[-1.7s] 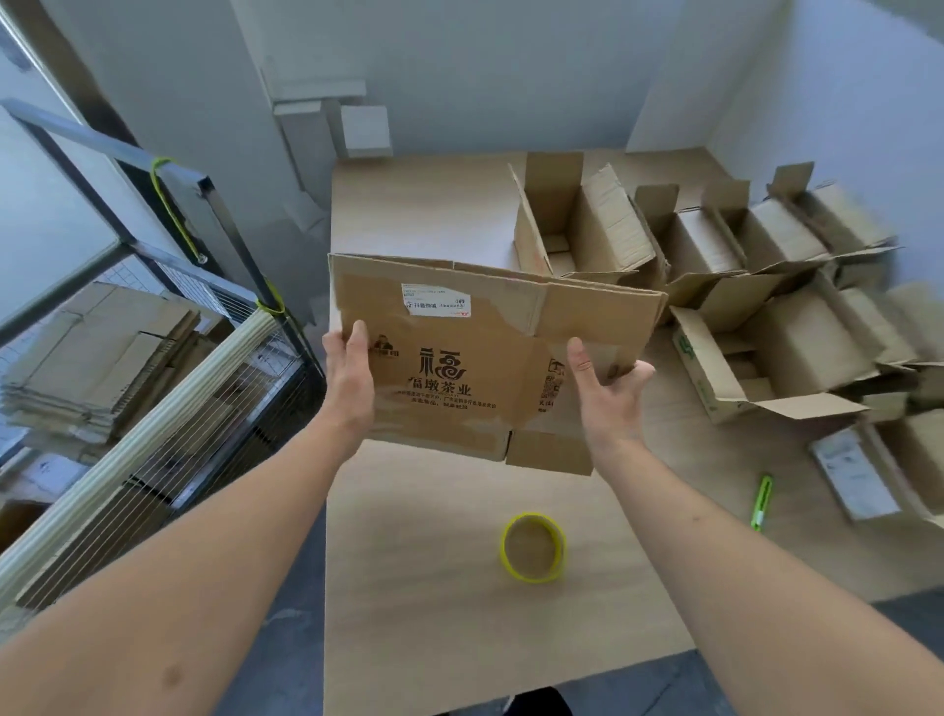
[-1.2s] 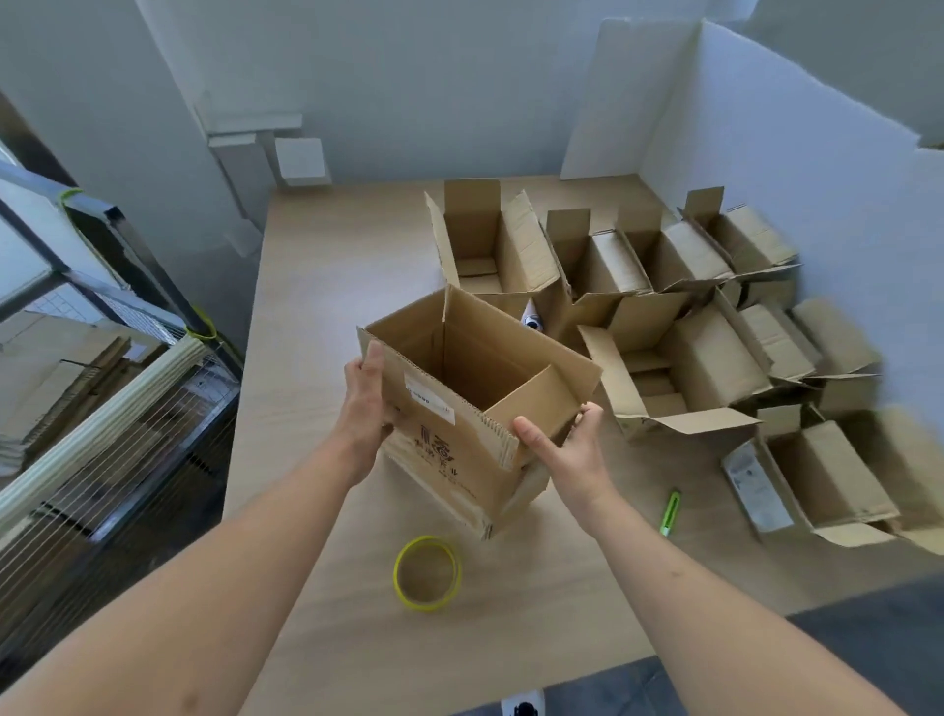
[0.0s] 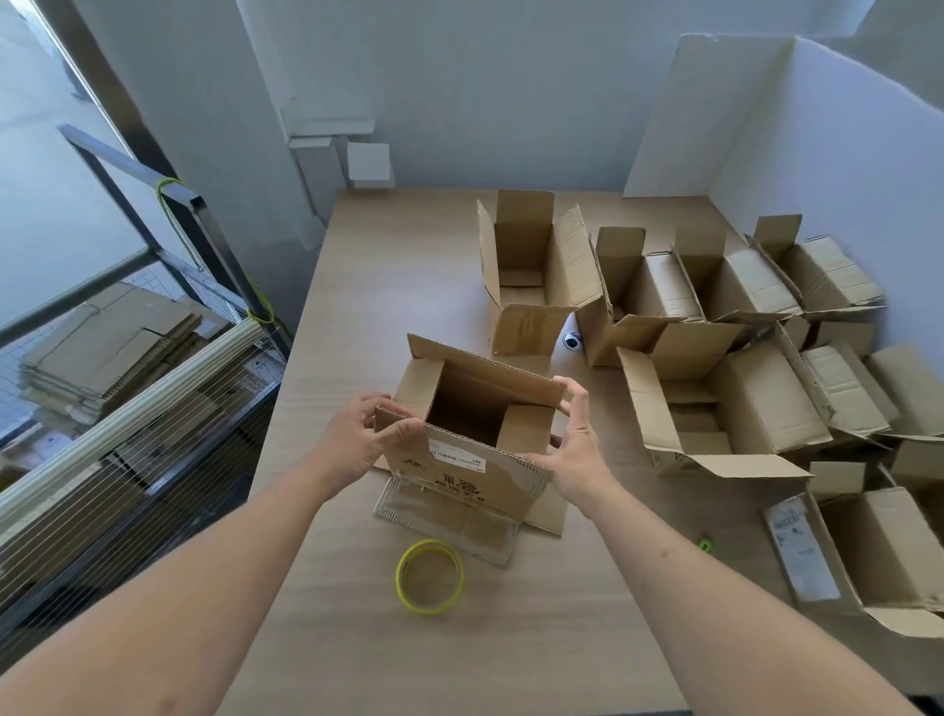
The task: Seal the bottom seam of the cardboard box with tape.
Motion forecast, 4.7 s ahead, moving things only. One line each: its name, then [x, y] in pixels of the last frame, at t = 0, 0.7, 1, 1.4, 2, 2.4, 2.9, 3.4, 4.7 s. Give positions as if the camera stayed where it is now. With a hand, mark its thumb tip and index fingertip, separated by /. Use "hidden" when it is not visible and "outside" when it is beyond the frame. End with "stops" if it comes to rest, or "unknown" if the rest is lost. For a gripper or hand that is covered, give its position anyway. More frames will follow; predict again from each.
printed cardboard box with white labels: [472, 443] [466, 441] [463, 440] [466, 442] [487, 452] [490, 456] [486, 465] [472, 519] [488, 526]
yellow tape roll: [429, 576] [429, 576] [429, 576] [429, 576] [429, 576] [437, 579] [394, 505] [448, 474] [485, 472]
left hand: [420, 421]/[416, 421] [442, 429]/[444, 388] [456, 435]/[444, 385] [447, 434]/[444, 393] [399, 500]/[389, 473] [440, 626]/[451, 540] [396, 533]/[405, 478] [463, 491]/[468, 443] [488, 457]/[495, 441]
right hand: [515, 460]/[551, 377] [512, 428]/[510, 417] [524, 417]/[543, 397] [474, 427]/[480, 399] [505, 438]/[510, 410] [509, 439]/[513, 412] [504, 448]/[509, 418] [483, 497]/[493, 463] [532, 469]/[527, 476]

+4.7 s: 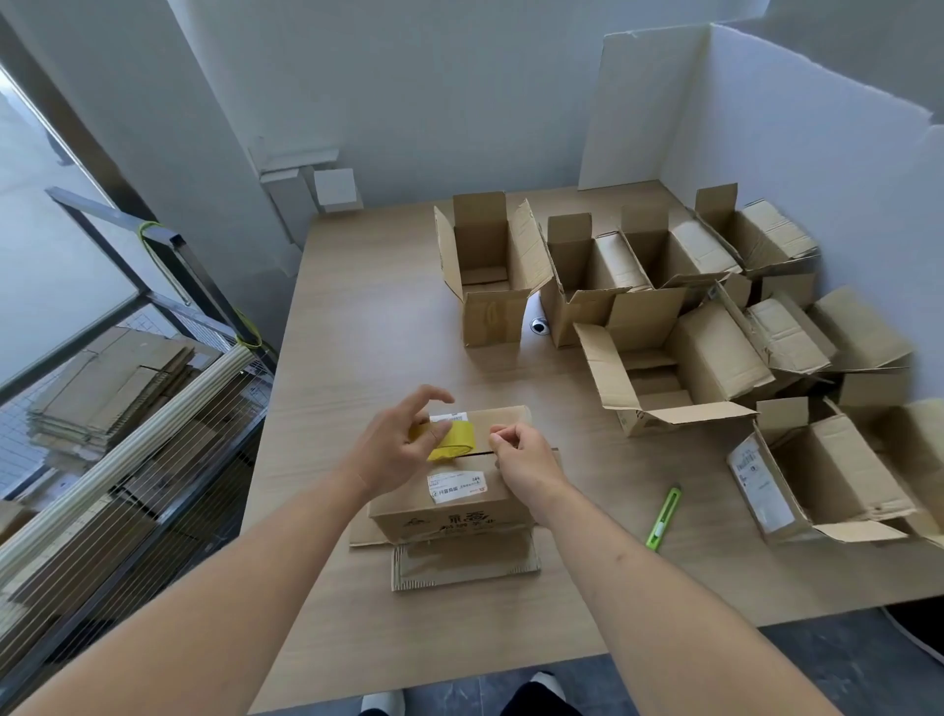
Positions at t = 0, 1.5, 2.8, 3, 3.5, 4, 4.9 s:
printed cardboard box with white labels: [457, 487] [475, 477] [457, 490] [459, 489] [448, 483] [452, 484] [440, 484]
yellow tape roll: [448, 438] [482, 431] [487, 431] [489, 436] [411, 457] [346, 469] [345, 496]
left hand: [448, 423]/[452, 408] [515, 427]/[525, 373] [512, 426]/[515, 378] [501, 414]/[504, 377] [443, 427]/[462, 394] [378, 436]/[402, 404] [364, 477]/[376, 430]
right hand: [496, 435]/[492, 443] [554, 450]/[555, 460] [528, 432]/[521, 460] [533, 436]/[524, 450] [524, 437]/[512, 448] [527, 435]/[518, 439] [513, 437]/[525, 420]

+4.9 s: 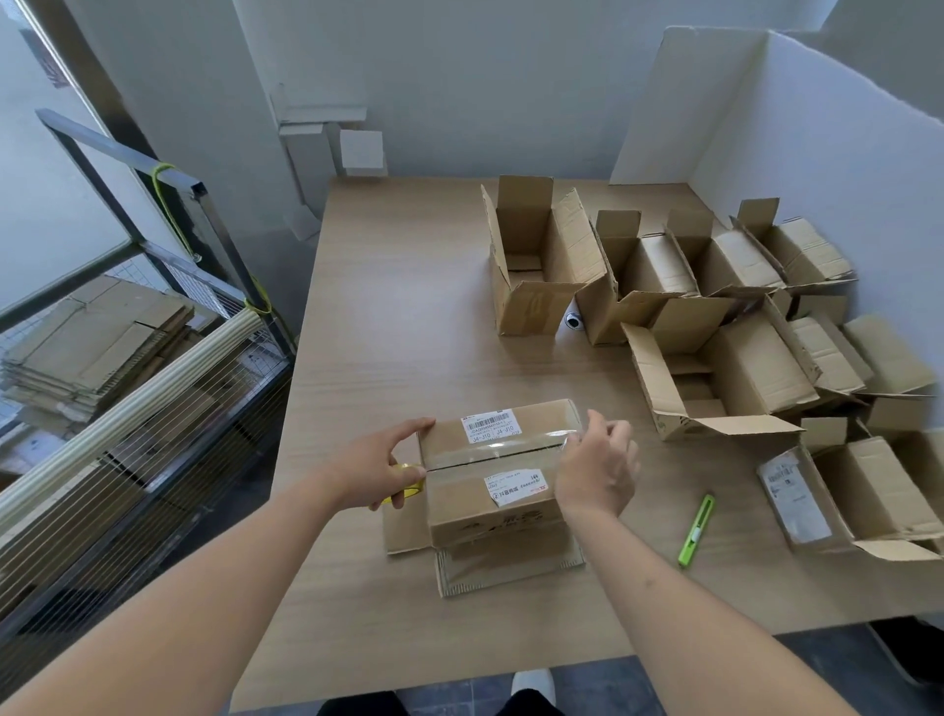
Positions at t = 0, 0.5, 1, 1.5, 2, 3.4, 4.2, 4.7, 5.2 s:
printed cardboard box with white labels: [501, 480] [518, 463] [534, 467] [569, 457] [575, 457] [564, 447] [553, 442] stops
yellow tape roll: [401, 486] [434, 488] [463, 515] [538, 534] [546, 527] [522, 530] [523, 551] [511, 539] [510, 540]
green utility knife: [696, 530] [696, 530] [696, 530] [696, 530] [700, 518] [573, 492] [551, 526] stops
left hand: [424, 468]/[435, 419] [462, 476]/[461, 422] [484, 499]/[468, 444] [550, 516]/[506, 485] [559, 505]/[515, 477] [520, 534]/[479, 474] [514, 521]/[514, 530] [517, 518]/[520, 529] [518, 519]/[523, 533]
right hand: [577, 437]/[588, 421] [500, 448]/[587, 420] [552, 453]/[582, 414] [660, 529]/[650, 505] [658, 542]/[674, 545] [559, 491]/[562, 462] [554, 532]/[558, 533] [551, 525]/[559, 532] [560, 523]/[555, 518]

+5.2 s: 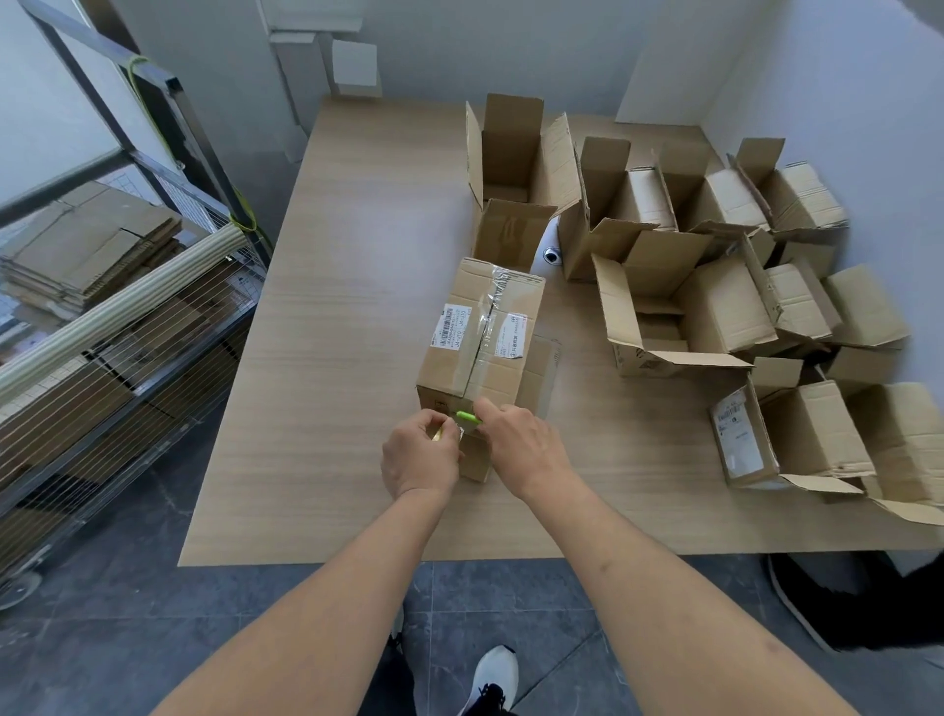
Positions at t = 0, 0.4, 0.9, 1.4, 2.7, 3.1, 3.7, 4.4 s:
printed cardboard box with white labels: [482, 343] [482, 343] [482, 343] [482, 343] [460, 333] [449, 323] stops
yellow tape roll: [440, 435] [443, 431] [447, 440] [445, 449] [379, 387] [392, 378] [392, 409] [384, 388]
green utility knife: [469, 419] [482, 415] [505, 434] [573, 461] hidden [570, 461] stops
left hand: [449, 418]/[453, 431] [455, 415]/[457, 426] [458, 423]/[460, 432] [448, 429]/[449, 434] [387, 371]/[386, 378] [409, 370]/[407, 375] [419, 392]/[426, 349] [411, 380]/[417, 345]
right hand: [489, 425]/[485, 419] [502, 418]/[497, 414] [523, 440]/[519, 432] [574, 473]/[578, 459] [488, 393]/[470, 363] [412, 367]/[415, 363] [471, 376]/[469, 384] [515, 374]/[510, 381]

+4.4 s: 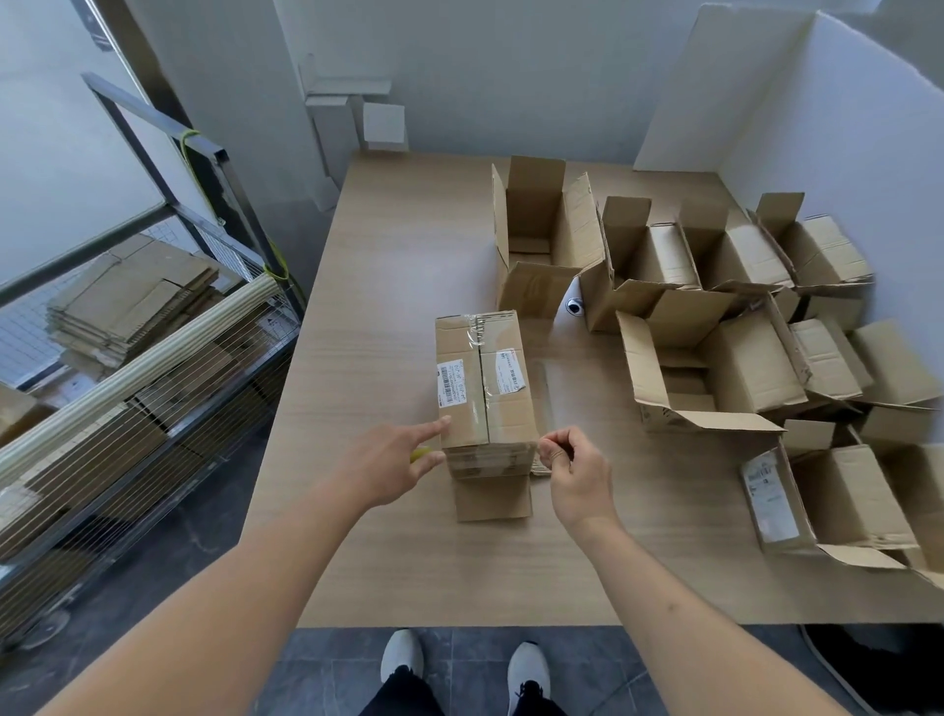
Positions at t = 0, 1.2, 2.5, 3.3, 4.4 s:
printed cardboard box with white labels: [484, 394] [497, 390] [499, 388] [490, 386] [522, 397]
yellow tape roll: [419, 456] [440, 440] [441, 440] [409, 444] [466, 457]
left hand: [445, 449]/[451, 413] [461, 440]/[462, 411] [466, 441]/[465, 412] [431, 446]/[438, 396] [488, 452]/[496, 407]
right hand: [546, 443]/[542, 451] [557, 441]/[555, 447] [532, 438]/[530, 440] [495, 443]/[475, 431] [590, 521]/[604, 518]

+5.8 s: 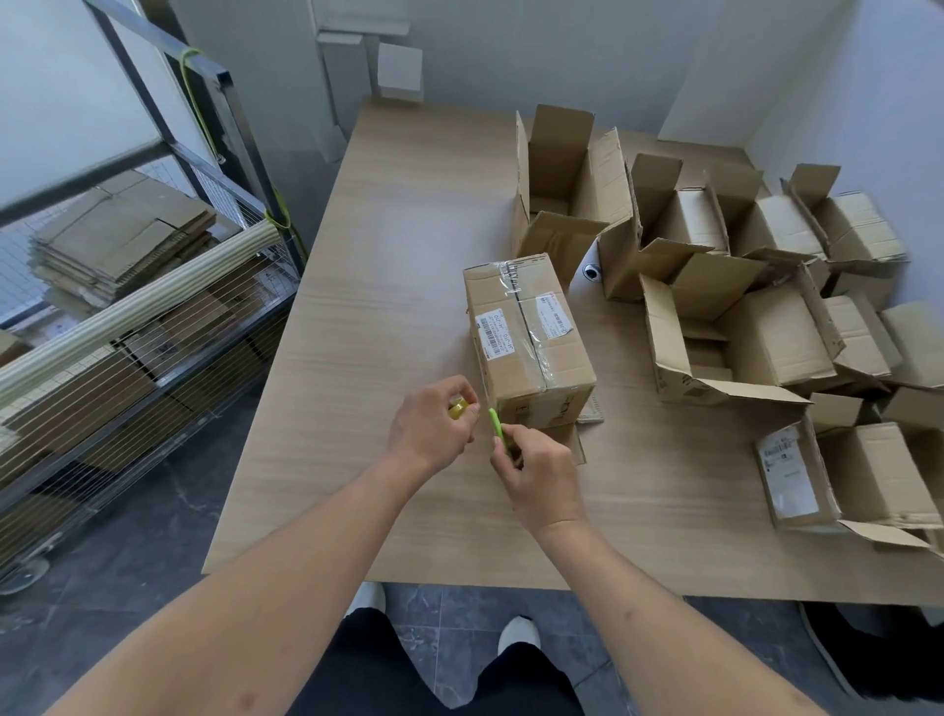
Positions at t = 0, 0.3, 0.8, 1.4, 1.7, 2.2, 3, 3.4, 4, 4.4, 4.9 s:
printed cardboard box with white labels: [528, 340] [528, 340] [528, 340] [528, 340] [528, 340] [528, 340] [548, 344] [549, 334] [538, 331] [506, 346] [486, 335]
yellow tape roll: [456, 409] [454, 410] [461, 416] [455, 408] [454, 403] [469, 402] [499, 408] [499, 413] [456, 392] [370, 375] [354, 335]
green utility knife: [499, 428] [501, 431] [498, 418] [500, 432] [505, 439] [586, 458] [606, 463] [617, 466] stops
left hand: [476, 405]/[475, 410] [475, 407]/[472, 413] [478, 413]/[475, 413] [472, 399]/[472, 406] [472, 396]/[472, 402] [482, 396]/[483, 401] [514, 406]/[514, 409] [515, 408]/[512, 411] [466, 390]/[464, 393] [401, 353]/[392, 353] [367, 314]/[376, 317]
right hand: [498, 440]/[497, 433] [498, 437]/[499, 438] [503, 446]/[514, 449] [502, 439]/[505, 447] [505, 441]/[515, 454] [593, 479]/[591, 475] [588, 404]/[603, 378] [529, 395]/[558, 376] [529, 401]/[548, 378] [546, 386]/[543, 345] [414, 374]/[451, 316]

